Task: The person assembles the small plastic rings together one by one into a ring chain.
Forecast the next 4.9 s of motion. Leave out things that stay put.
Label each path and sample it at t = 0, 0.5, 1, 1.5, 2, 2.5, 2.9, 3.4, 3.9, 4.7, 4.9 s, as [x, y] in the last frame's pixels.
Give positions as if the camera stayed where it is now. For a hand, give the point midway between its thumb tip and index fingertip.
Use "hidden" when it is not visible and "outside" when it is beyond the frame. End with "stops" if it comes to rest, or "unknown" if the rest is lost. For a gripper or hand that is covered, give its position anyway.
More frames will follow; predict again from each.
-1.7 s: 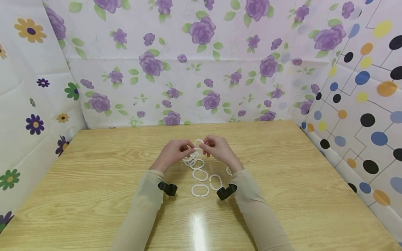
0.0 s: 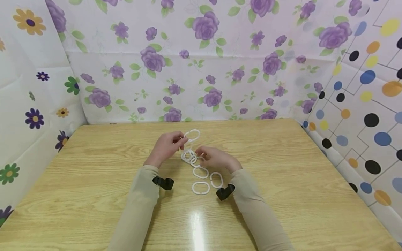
white oval plastic ring: [192, 135] [190, 137] [190, 138] [191, 140] [191, 140] [192, 142] [192, 142] [194, 145] [194, 147] hidden hidden
white oval plastic ring: [201, 172] [201, 172] [201, 173] [208, 171] [206, 156] [204, 152] [206, 154] [207, 148] [206, 147] stops
left hand: [185, 140] [184, 138] [184, 138] [185, 140] [185, 140] [186, 141] [187, 141] [190, 145] [193, 147] [196, 149] [196, 149]
right hand: [196, 158] [195, 160] [202, 164] [207, 165] [206, 150] [203, 149] [202, 147] [204, 140] stops

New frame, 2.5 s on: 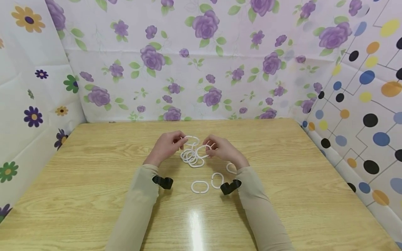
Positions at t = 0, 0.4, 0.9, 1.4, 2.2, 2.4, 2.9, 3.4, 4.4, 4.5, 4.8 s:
white oval plastic ring: [203, 151] [205, 153] [206, 147] [205, 146] [203, 146] [203, 145] [203, 146] [201, 144] [197, 140] stops
left hand: [185, 140] [186, 140] [189, 144] [193, 146] [195, 149] [195, 148] [196, 150] [196, 145] [191, 140] stops
right hand: [202, 148] [202, 146] [203, 140] [203, 140] [201, 140] stops

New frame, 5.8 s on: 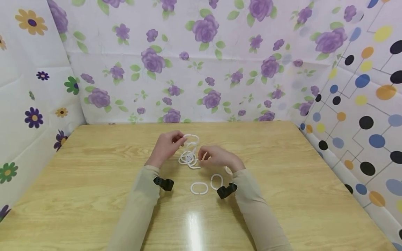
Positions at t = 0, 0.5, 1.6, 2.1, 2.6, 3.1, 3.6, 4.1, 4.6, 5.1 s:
white oval plastic ring: [199, 188] [200, 189] [196, 164] [198, 151] [201, 142] stops
left hand: [185, 139] [184, 138] [186, 142] [187, 143] [188, 143] [189, 143] [190, 144] [192, 145] [195, 146] [192, 144]
right hand: [197, 161] [194, 183] [196, 158] [197, 147] [200, 139] [200, 138] [200, 138] [199, 139] [199, 141] [199, 143]

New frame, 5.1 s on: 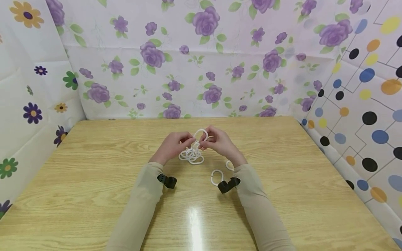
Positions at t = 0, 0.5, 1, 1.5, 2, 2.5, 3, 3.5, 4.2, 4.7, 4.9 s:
white oval plastic ring: [200, 137] [199, 139] [197, 142] [197, 140] [196, 142] [196, 143] [196, 143] [196, 143] [196, 144] [194, 143] [193, 144]
white oval plastic ring: [217, 177] [217, 177] [217, 177] [217, 177] [217, 177] [217, 178] [215, 174] [213, 159] [218, 151] [203, 141] [203, 142]
right hand: [200, 140] [198, 140] [198, 142] [201, 142] [206, 163] [210, 177] [210, 174] [209, 155] [211, 143] [199, 133] [199, 134]

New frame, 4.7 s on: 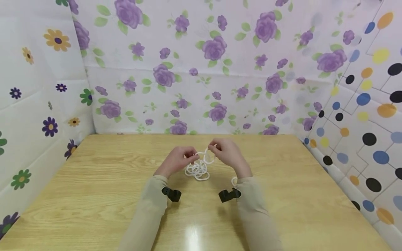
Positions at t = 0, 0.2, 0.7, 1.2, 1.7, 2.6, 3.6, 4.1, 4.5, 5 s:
right hand: [206, 147] [207, 148] [207, 147] [205, 148] [207, 144] [207, 152] [206, 151] [207, 150] [219, 165] [230, 179]

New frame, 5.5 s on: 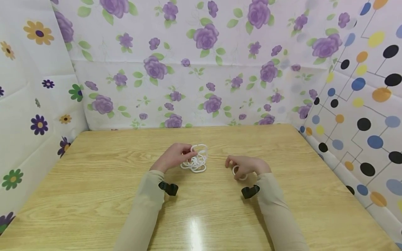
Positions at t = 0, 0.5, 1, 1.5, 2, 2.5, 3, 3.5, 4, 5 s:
white plastic ring chain: [195, 162] [196, 163] [197, 162] [197, 162] [201, 164] [200, 164] [200, 163] [200, 163] [199, 162] [202, 157]
white oval plastic ring: [239, 173] [241, 168] [237, 159] [221, 143] [212, 138] [209, 141] [207, 148] [209, 149] [222, 142] [246, 135]
left hand: [193, 155] [194, 156] [194, 156] [195, 156] [200, 160] [200, 158] [199, 158] [198, 154] [179, 162] [169, 162]
right hand: [228, 171] [233, 161] [232, 153] [221, 143] [212, 143] [209, 147] [208, 148] [210, 146] [220, 140] [246, 133]

